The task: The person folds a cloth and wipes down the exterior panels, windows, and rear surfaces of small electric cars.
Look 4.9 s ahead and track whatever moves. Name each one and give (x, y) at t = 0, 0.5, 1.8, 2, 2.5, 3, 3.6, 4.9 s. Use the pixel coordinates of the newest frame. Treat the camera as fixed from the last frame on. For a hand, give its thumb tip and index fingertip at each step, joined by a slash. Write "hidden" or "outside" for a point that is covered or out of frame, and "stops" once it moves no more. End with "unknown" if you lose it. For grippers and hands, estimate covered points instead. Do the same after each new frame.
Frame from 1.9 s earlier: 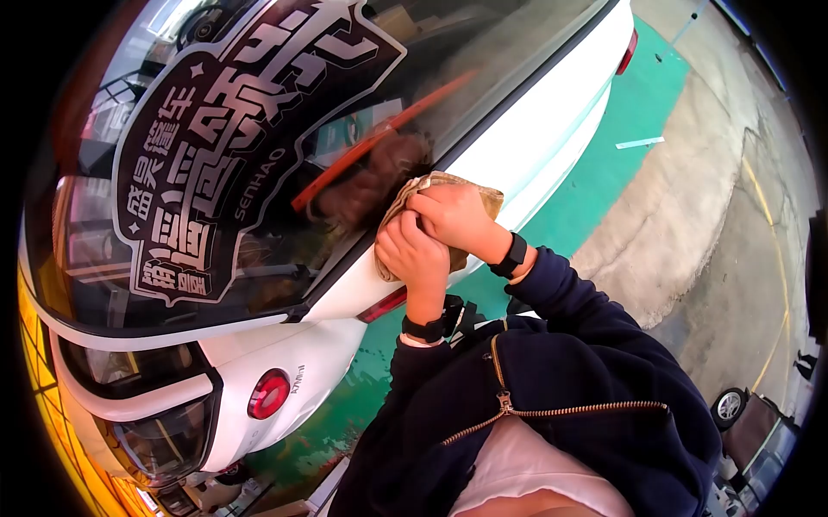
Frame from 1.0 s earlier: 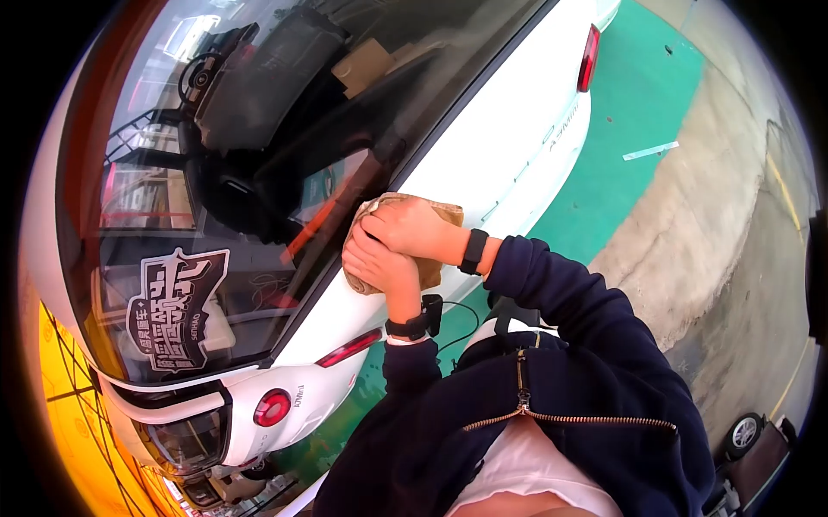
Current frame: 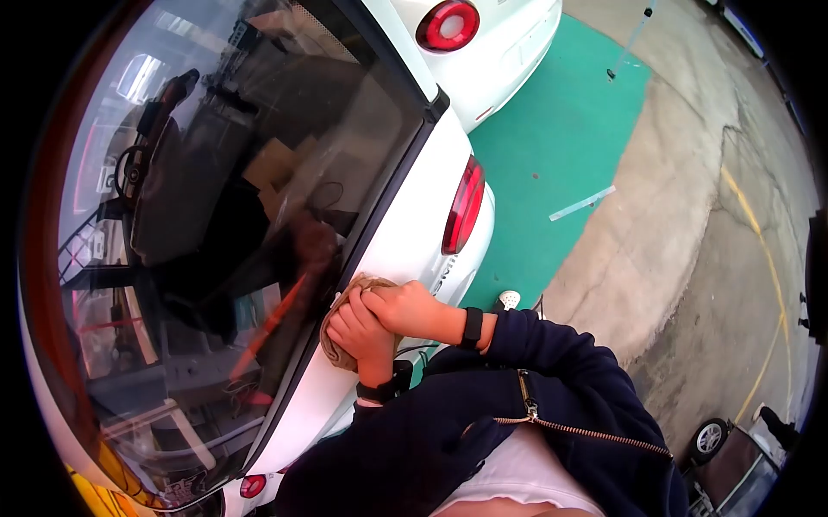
folded brown cloth: (354, 321) (365, 276) (399, 196) (402, 205) (407, 212) (417, 247) (355, 354) (293, 458)
left hand: (363, 293)/(353, 286) (379, 246)/(360, 239) (418, 170)/(401, 153) (419, 184)/(400, 161) (432, 227)/(410, 205) (433, 265)/(419, 244) (379, 358)/(362, 350) (320, 459)/(311, 451)
right hand: (375, 309)/(366, 299) (389, 266)/(382, 258) (427, 167)/(420, 169) (426, 174)/(418, 172) (431, 203)/(422, 200) (426, 232)/(422, 235) (341, 365)/(339, 364) (295, 460)/(294, 462)

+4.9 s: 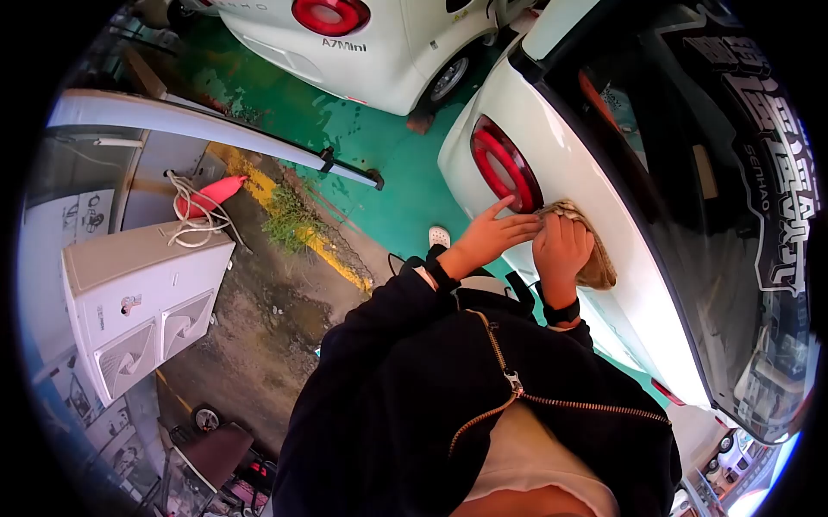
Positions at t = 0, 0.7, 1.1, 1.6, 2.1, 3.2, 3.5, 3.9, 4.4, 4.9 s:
folded brown cloth: (578, 243) (574, 226) (551, 178) (548, 178) (540, 178) (572, 197) (583, 195) (597, 193) (598, 185) (554, 187)
left hand: (513, 237)/(535, 231) (493, 213)/(509, 219) (485, 146)/(487, 146) (496, 121)/(495, 119) (514, 141)/(520, 122) (518, 179)/(532, 173) (542, 171)/(556, 163) (587, 154)/(610, 162) (573, 193)/(601, 187) (531, 191)/(557, 187)
right hand: (552, 222)/(549, 220) (531, 202)/(531, 202) (497, 150)/(501, 142) (494, 155)/(502, 133) (558, 232)/(582, 232) (561, 256)/(579, 247) (575, 261)/(595, 250) (613, 229)/(624, 240) (592, 199)/(616, 183) (537, 199)/(560, 185)

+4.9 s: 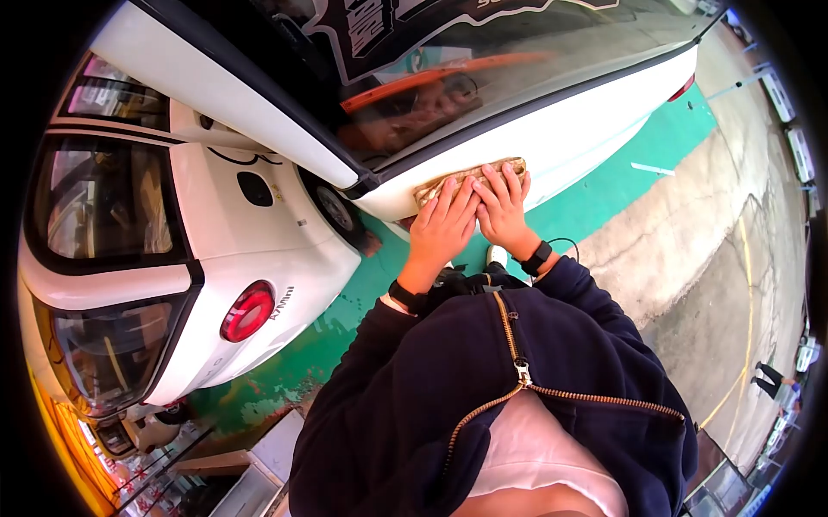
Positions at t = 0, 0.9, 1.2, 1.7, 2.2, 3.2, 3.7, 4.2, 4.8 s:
folded brown cloth: (471, 185) (459, 202) (419, 102) (437, 154) (438, 215) (421, 398) (389, 432) (388, 480) (334, 473)
left hand: (470, 208)/(471, 185) (454, 227)/(466, 211) (399, 141)/(417, 124) (418, 184)/(431, 167) (434, 246)/(440, 228) (421, 399)/(419, 407) (390, 434)/(390, 438) (388, 480)/(391, 482) (330, 482)/(334, 483)
right hand: (477, 201)/(470, 179) (488, 213)/(467, 205) (465, 116)/(423, 106) (459, 165)/(434, 154) (465, 220)/(442, 217) (432, 377)/(414, 392) (415, 386)/(394, 382) (389, 443)/(376, 441) (336, 463)/(327, 461)

